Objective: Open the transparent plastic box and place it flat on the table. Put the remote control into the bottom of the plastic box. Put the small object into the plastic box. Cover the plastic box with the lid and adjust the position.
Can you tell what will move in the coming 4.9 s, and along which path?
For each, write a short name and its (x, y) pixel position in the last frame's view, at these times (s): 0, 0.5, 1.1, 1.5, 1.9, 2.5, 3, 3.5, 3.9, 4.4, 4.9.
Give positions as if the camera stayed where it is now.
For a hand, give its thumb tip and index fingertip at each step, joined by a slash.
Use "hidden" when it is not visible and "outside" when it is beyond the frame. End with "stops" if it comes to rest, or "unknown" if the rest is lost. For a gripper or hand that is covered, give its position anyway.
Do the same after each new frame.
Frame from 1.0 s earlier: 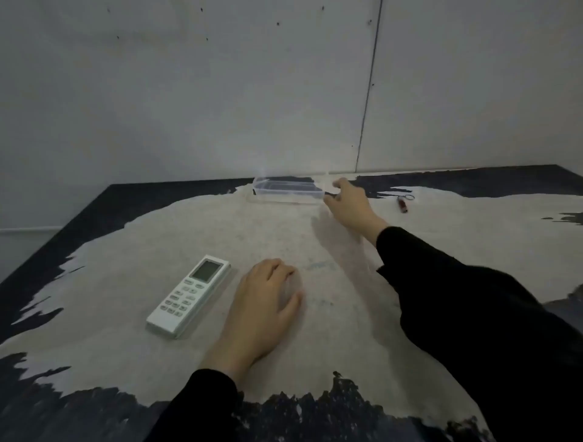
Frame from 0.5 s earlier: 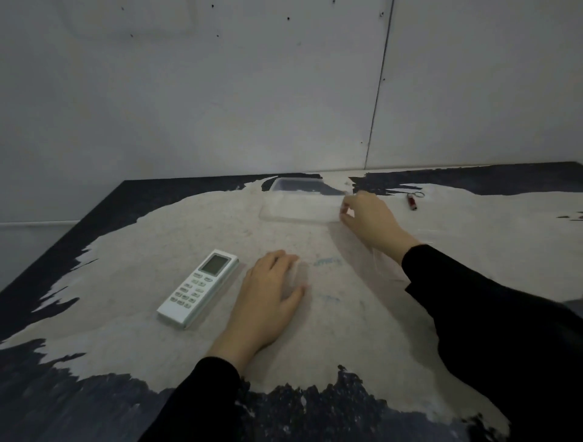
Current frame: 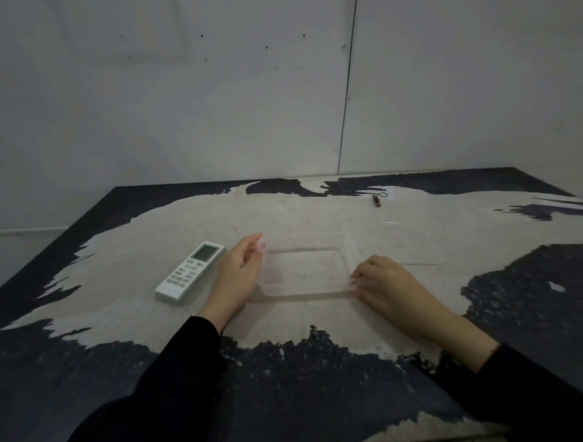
transparent plastic lid: (393, 242) (393, 242) (393, 242) (393, 242) (393, 242) (393, 242) (393, 242) (393, 242) (393, 242) (393, 242) (348, 215)
white remote control: (190, 271) (184, 275) (286, 242) (306, 262) stops
small red keychain drive: (376, 200) (376, 200) (376, 200) (376, 200) (376, 200) (375, 193) (333, 207) (311, 260) (312, 286) (325, 293) (325, 293)
left hand: (264, 245)/(264, 233) (229, 245)/(226, 222) (298, 251)/(304, 226) (317, 268)/(324, 250) (277, 228)/(281, 220) (264, 237)/(274, 238) (267, 232)/(274, 233) (297, 261)/(298, 258) (292, 281)/(295, 282) (287, 241)/(287, 244) (307, 228)/(300, 204)
right hand: (355, 288)/(352, 284) (351, 296)/(350, 284) (352, 296)/(352, 286) (351, 294)/(354, 286) (373, 227)/(367, 228) (372, 194)/(378, 197) (332, 205)/(334, 207) (320, 265)/(318, 258) (322, 282)/(321, 282) (360, 249)/(359, 233) (388, 188)/(382, 186)

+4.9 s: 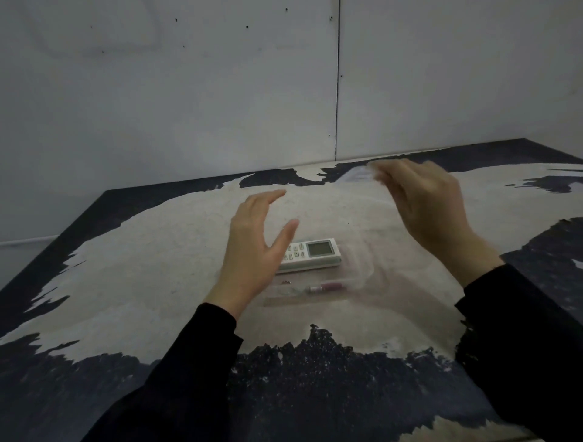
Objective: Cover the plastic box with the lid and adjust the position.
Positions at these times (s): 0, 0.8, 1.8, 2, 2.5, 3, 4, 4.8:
transparent plastic box: (312, 271) (312, 271) (312, 271) (312, 271) (312, 271) (312, 271) (378, 223) (507, 143)
transparent plastic lid: (342, 199) (305, 230) (306, 251) (308, 251) (305, 250) (304, 251) (383, 208) (512, 134)
white remote control: (302, 255) (302, 255) (302, 255) (302, 255) (302, 255) (328, 239) (373, 212) (503, 138)
left hand: (299, 217)/(289, 192) (258, 213)/(256, 203) (278, 219)/(264, 212) (296, 241)/(289, 220) (292, 242)/(287, 221) (293, 238)/(289, 217) (344, 217)/(343, 209) (508, 158)/(500, 141)
right hand: (385, 166)/(378, 164) (346, 217)/(347, 202) (315, 248)/(325, 219) (315, 248)/(326, 226) (310, 233)/(314, 223) (303, 240)/(309, 214) (404, 234)/(399, 219) (510, 146)/(529, 142)

